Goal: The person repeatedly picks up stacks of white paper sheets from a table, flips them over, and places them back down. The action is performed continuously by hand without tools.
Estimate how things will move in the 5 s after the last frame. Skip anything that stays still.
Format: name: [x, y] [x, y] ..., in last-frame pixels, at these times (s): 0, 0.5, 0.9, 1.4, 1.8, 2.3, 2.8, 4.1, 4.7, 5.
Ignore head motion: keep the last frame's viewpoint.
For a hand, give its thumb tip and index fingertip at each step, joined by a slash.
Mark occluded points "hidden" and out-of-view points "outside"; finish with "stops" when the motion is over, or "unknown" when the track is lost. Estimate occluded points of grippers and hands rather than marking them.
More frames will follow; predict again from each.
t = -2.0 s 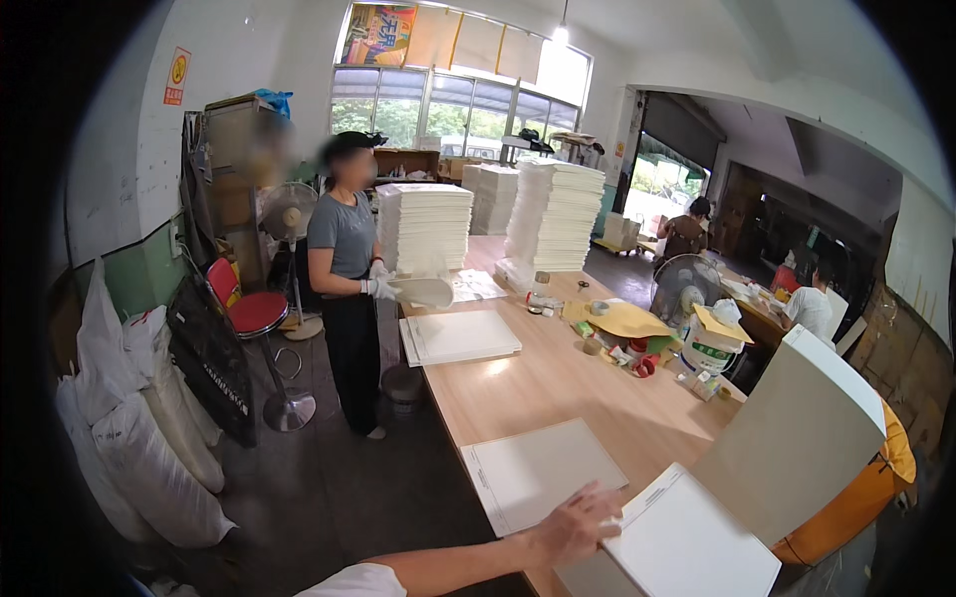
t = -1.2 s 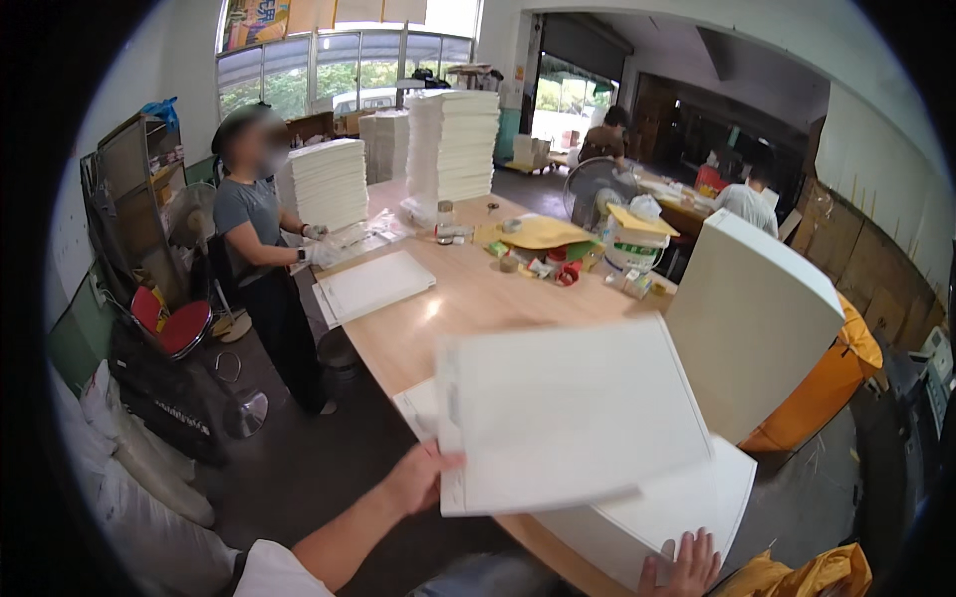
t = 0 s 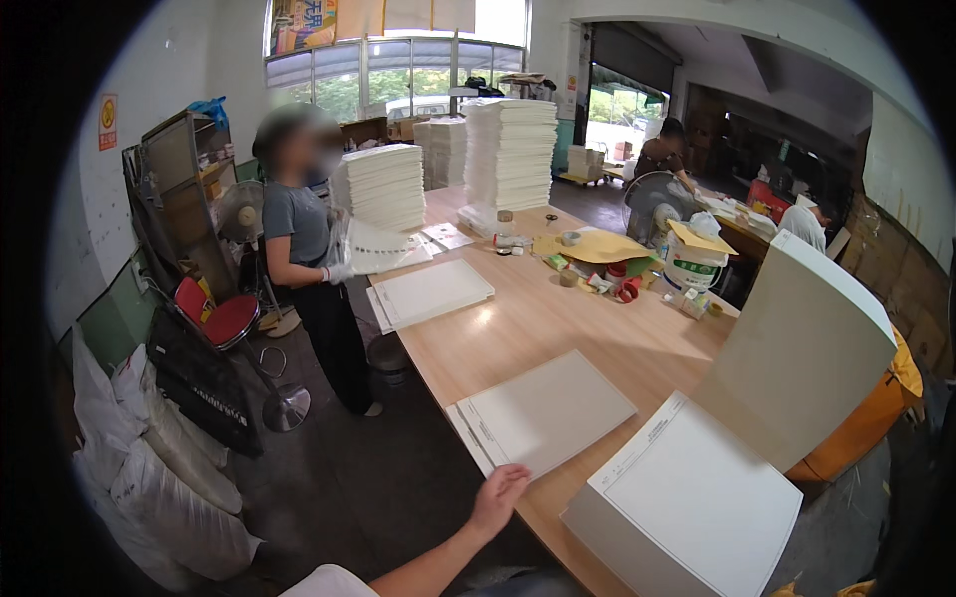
left hand: [522, 480]/[525, 469] [594, 469]/[600, 450] [593, 466]/[604, 444] [592, 466]/[589, 430] [596, 465]/[610, 439] [582, 463]/[602, 434] [569, 428]/[598, 434] [552, 477]/[573, 479] [553, 481]/[576, 490] [542, 463]/[567, 468]
right hand: outside outside outside outside [756, 594]/[755, 573] [747, 596]/[752, 575] outside/[742, 583] outside/[739, 594] outside/[716, 596] outside

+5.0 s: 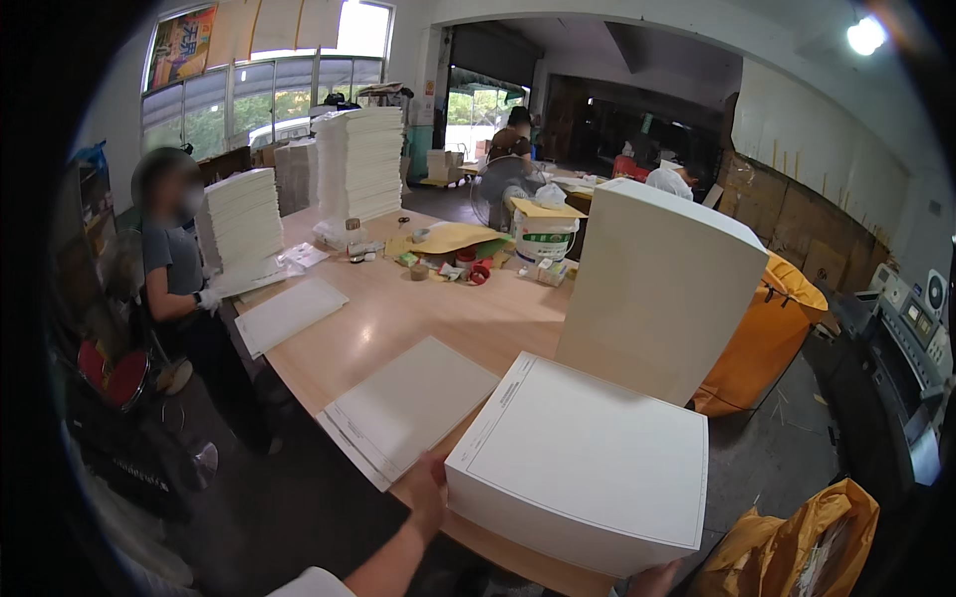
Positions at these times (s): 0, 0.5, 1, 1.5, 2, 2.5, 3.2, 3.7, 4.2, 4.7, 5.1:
thin stack of white printed sheets: hidden [591, 442] [600, 446] [618, 447] [606, 446] [607, 447] [603, 443] [613, 451] [618, 460] [597, 490] [491, 425]
left hand: [418, 449]/[446, 451] [626, 505]/[629, 496] [621, 504]/[635, 492] [616, 532]/[644, 493] [622, 525]/[648, 493] [621, 525]/[651, 494] [617, 525]/[645, 497] [618, 532]/[656, 518] [464, 461]/[474, 459] [472, 489]/[500, 491] [393, 473]/[409, 456]
right hand: [684, 560]/[671, 547] [695, 548]/[692, 555] [714, 501]/[709, 531] [725, 490]/[716, 519] [724, 487]/[714, 514] [726, 483]/[715, 512] [730, 482]/[720, 513] [597, 550]/[619, 523] [598, 542]/[625, 524] [603, 543]/[626, 516] [610, 546]/[643, 515]

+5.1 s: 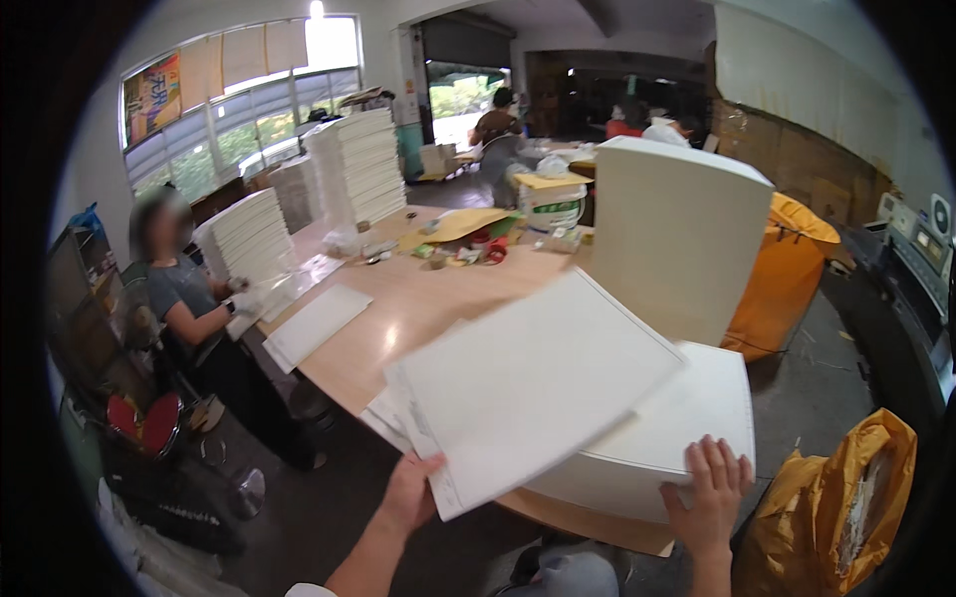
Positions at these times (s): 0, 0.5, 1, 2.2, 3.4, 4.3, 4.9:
thin stack of white printed sheets: [530, 388] [441, 387] [453, 382] stops
thin stack of white printed sheets: hidden hidden [627, 387] [650, 387] [643, 387] [640, 389] [638, 401]
left hand: [442, 455]/[455, 436] [407, 439]/[414, 434] [396, 449]/[394, 443] [672, 470]/[690, 430] [669, 469]/[691, 430] [662, 469]/[693, 430] [498, 437]/[506, 430]
right hand: [665, 490]/[692, 453] [661, 491]/[694, 450] [685, 490]/[713, 457] [765, 415]/[761, 446] [767, 407]/[763, 441] [709, 464]/[717, 467] [645, 497]/[667, 474]

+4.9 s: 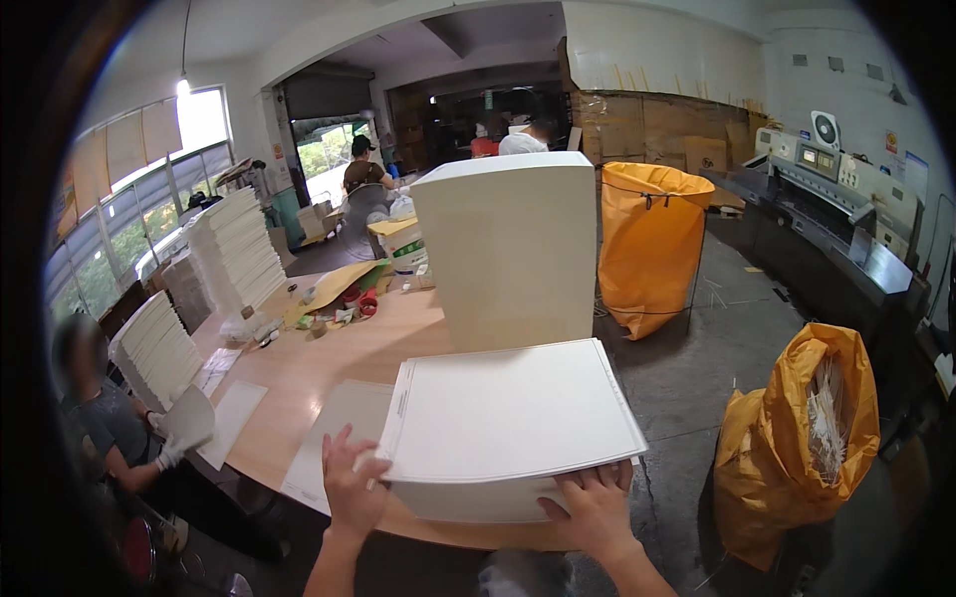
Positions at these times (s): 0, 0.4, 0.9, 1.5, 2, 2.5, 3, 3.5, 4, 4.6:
thin stack of white printed sheets: [508, 413] [517, 449] [343, 410] [357, 439] [344, 443] stops
thin stack of white printed sheets: hidden hidden hidden hidden [478, 409] [497, 407] [494, 406] stops
left hand: [387, 480]/[388, 473] [412, 508]/[427, 497] [307, 489]/[311, 472] [334, 491]/[340, 488] [526, 443]/[530, 435] [530, 452]/[535, 440] [540, 480]/[544, 435] [539, 469]/[544, 420] [529, 450]/[541, 429] [533, 459]/[544, 437]
right hand: [542, 501]/[556, 474] [561, 502]/[567, 473] [567, 487]/[566, 454] [568, 489]/[568, 454] [570, 495]/[573, 457] [625, 431]/[648, 454] [627, 391]/[631, 421] [624, 386]/[631, 418] stops

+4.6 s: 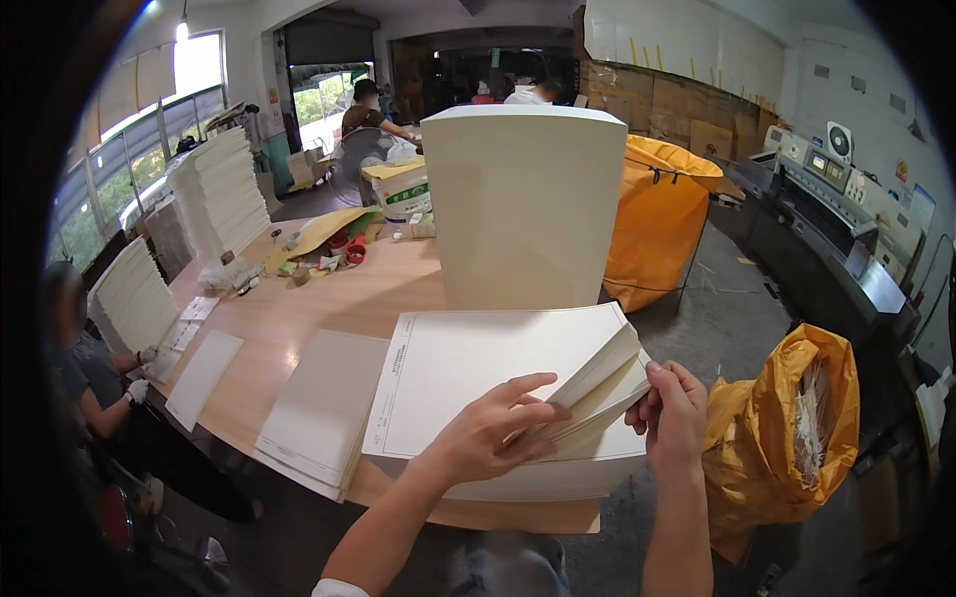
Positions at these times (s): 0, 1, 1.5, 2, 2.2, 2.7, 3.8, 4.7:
thin stack of white printed sheets: [500, 376] [498, 380] [521, 407] [328, 368] [312, 384] [328, 404] [316, 408] [316, 408]
left hand: [544, 439]/[559, 416] [386, 447]/[392, 430] [430, 471]/[459, 470] [297, 467]/[305, 448] [304, 460]/[308, 448] [307, 473]/[312, 468] [548, 424]/[553, 416] [553, 450]/[561, 402]
right hand: [653, 362]/[654, 397] [552, 474]/[574, 454] [566, 476]/[582, 457] [555, 468]/[578, 432] [556, 457]/[580, 430] [555, 473]/[576, 430] [664, 411]/[678, 436] [643, 375]/[648, 411]

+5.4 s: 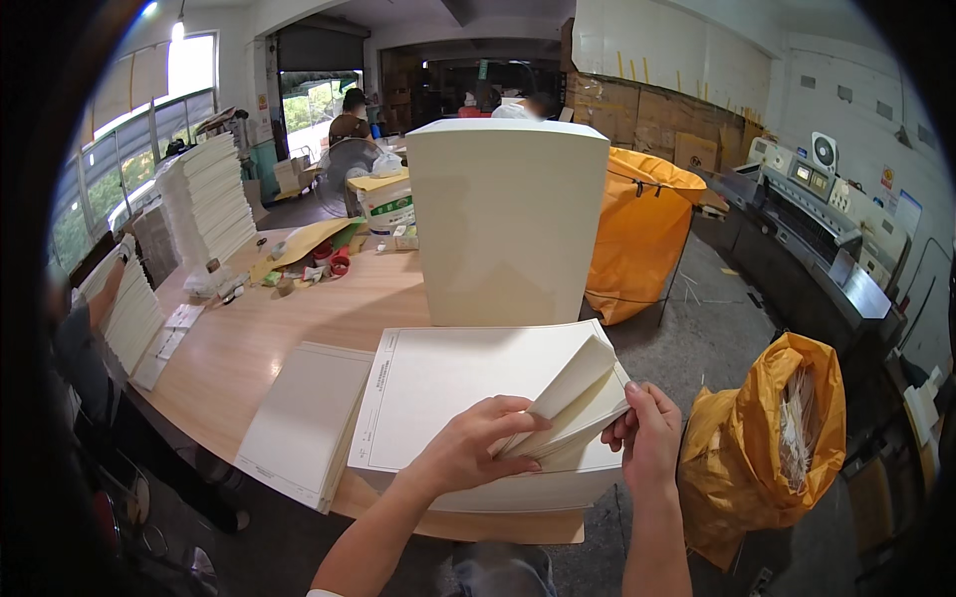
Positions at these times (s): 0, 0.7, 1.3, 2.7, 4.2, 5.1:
thin stack of white printed sheets: [485, 391] [485, 393] [483, 391] [317, 401] [187, 367] [187, 367]
left hand: [535, 468]/[546, 425] [533, 463]/[547, 424] [379, 448]/[386, 430] [307, 462]/[314, 460] [385, 448]/[386, 428] [350, 450]/[362, 434]
right hand: [632, 382]/[632, 416] [621, 418]/[625, 437] [523, 490]/[544, 469] [546, 477]/[558, 442] [640, 446]/[626, 431] [623, 453]/[602, 447]

